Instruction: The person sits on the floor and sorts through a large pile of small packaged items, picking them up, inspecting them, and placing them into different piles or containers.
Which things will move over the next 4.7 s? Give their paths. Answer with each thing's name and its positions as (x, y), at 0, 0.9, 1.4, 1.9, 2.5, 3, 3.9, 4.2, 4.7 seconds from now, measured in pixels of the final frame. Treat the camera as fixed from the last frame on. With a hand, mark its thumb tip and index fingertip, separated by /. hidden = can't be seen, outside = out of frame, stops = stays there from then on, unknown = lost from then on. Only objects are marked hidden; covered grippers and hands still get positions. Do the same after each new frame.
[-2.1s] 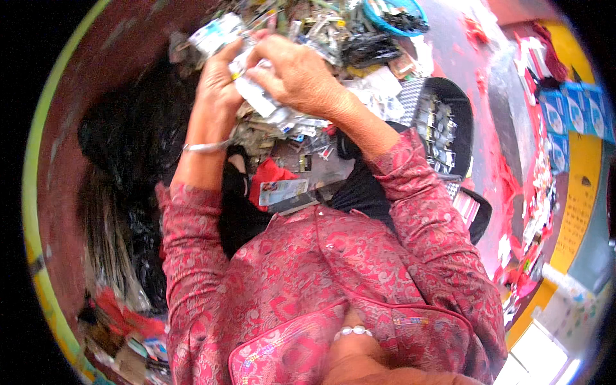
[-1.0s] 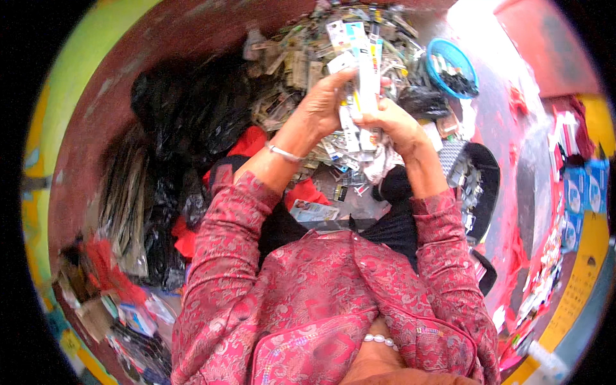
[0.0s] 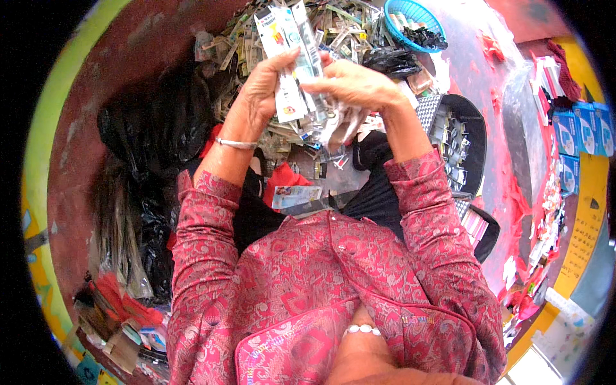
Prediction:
bundle of white pen refill packets: (292, 63) (265, 59) (258, 45) (271, 48) (325, 29) (325, 54) (311, 70) (315, 82) (306, 110)
white wiping cloth: (342, 120) (309, 86) (287, 65) (307, 100) (339, 81) (354, 92) (361, 41) (354, 39) (333, 68)
left hand: (299, 49)/(317, 47) (266, 34)/(278, 35) (265, 34)/(278, 35) (243, 28)/(267, 28) (277, 28)/(324, 45) (304, 43)/(295, 22) (326, 92)/(332, 73) (328, 106)/(333, 90) (328, 95)/(330, 90)
right hand: (305, 87)/(314, 96) (294, 74)/(300, 71) (288, 60)/(291, 55) (289, 76)/(296, 33) (336, 36)/(333, 27) (325, 41)/(325, 42) (368, 18)/(370, 17) (347, 26)/(354, 21) (322, 39)/(324, 24)

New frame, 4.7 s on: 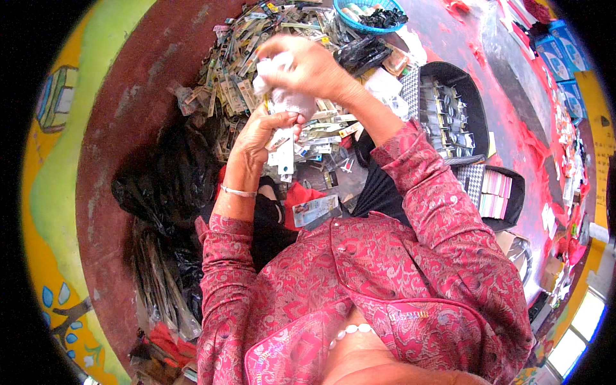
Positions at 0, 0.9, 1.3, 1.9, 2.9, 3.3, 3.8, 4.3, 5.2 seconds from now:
bundle of white pen refill packets: (283, 135) (271, 80) (273, 86) (270, 90) (278, 99) (273, 111) (282, 96) (256, 118) (293, 104)
white wiping cloth: (287, 91) (303, 97) (305, 103) (322, 92) (291, 56) (276, 97) (320, 50) (334, 26) (427, 150)
left hand: (296, 115)/(297, 109) (280, 106)/(263, 79) (294, 114)/(283, 86) (292, 112)/(278, 91) (295, 119)/(287, 101) (294, 114)/(289, 98) (293, 110)/(292, 107) (259, 106)/(267, 99) (298, 104)/(299, 93)
right hand: (265, 71)/(264, 56) (264, 79)/(286, 64) (273, 76)/(274, 69) (291, 71)/(294, 62) (288, 60)/(285, 52) (271, 92)/(272, 83) (314, 25)/(314, 21) (350, 6)/(347, 6) (440, 141)/(434, 138)

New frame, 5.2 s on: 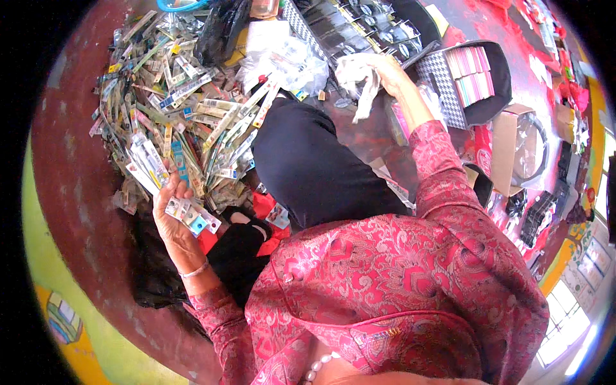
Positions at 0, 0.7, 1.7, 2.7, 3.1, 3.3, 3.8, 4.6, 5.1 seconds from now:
bundle of white pen refill packets: (169, 185) (179, 200) (153, 245) (137, 232) (133, 231) (141, 243) (170, 222) (122, 190) (112, 140)
left hand: (170, 187)/(168, 162) (169, 206)/(186, 173) (133, 257)/(126, 205) (113, 249)/(93, 239) (114, 248)/(95, 237) (121, 240)/(105, 223) (122, 214)/(138, 194) (177, 218)/(168, 200) (157, 218)/(142, 185)
right hand: (367, 59)/(359, 59) (192, 120)/(137, 146) (178, 259)/(180, 254) (140, 157)/(145, 200) (145, 173)/(148, 200) (127, 182)/(140, 190) (159, 241)/(161, 233) (120, 212)/(117, 201) (84, 151)/(87, 140)

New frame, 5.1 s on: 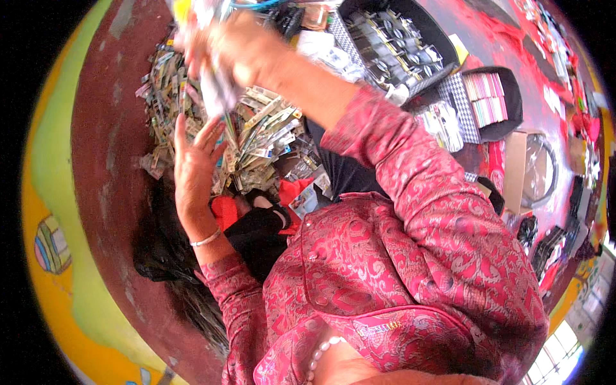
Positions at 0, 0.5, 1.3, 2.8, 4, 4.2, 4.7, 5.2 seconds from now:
bundle of white pen refill packets: (210, 53) (390, 55) (350, 21) (308, 73) (332, 66) (331, 70) (331, 68) (325, 68)
left hand: (207, 144)/(197, 119) (289, 68)/(288, 70) (313, 51)/(312, 48) (296, 54)/(293, 62) (312, 44)/(318, 37) (310, 54)/(316, 48) (315, 58)/(321, 47) (310, 57)/(314, 48)
right hand: (185, 48)/(187, 45) (374, 54)/(374, 53) (332, 20)/(335, 24) (322, 76)/(322, 77) (348, 80)/(351, 79) (345, 74)/(349, 77) (340, 71)/(346, 70) (333, 63)/(339, 68)

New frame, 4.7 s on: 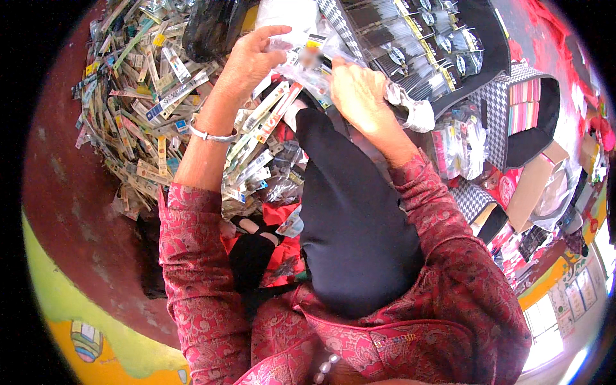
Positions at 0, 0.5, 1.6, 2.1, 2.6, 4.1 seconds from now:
clear plastic bag: (306, 60) (300, 57) (316, 63) (296, 78) stops
left hand: (281, 59)/(292, 34) (272, 61)/(279, 38) (289, 35)/(303, 6) (164, 184)/(170, 163) (136, 275)/(151, 285) (139, 309)/(143, 302)
right hand: (327, 75)/(338, 68) (314, 64)/(325, 67) (343, 114)/(345, 98) (344, 95)/(345, 82) (200, 130)/(223, 108) (149, 227)/(151, 212)

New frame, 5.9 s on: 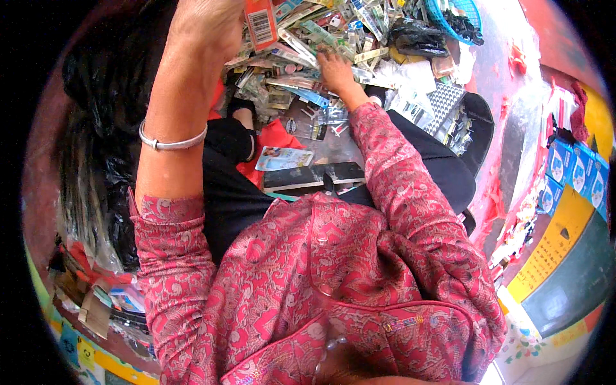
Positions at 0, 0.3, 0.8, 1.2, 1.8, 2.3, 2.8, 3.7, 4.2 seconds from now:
orange refill packet: (260, 17) (259, 9) outside outside outside (225, 3) outside hidden hidden
bunch of blue and white refill packets: hidden hidden hidden hidden hidden (331, 43) outside outside outside
white barcode refill packet: hidden hidden hidden hidden hidden hidden (388, 73) (380, 142) (418, 131)
right hand: (323, 69)/(320, 56) (302, 79)/(304, 53) (340, 55)/(339, 52) (346, 64)/(346, 65) (317, 66)/(320, 56) (343, 58)/(345, 50) (356, 2)/(350, 4) (375, 57)/(342, 24) (428, 46)/(397, 29)

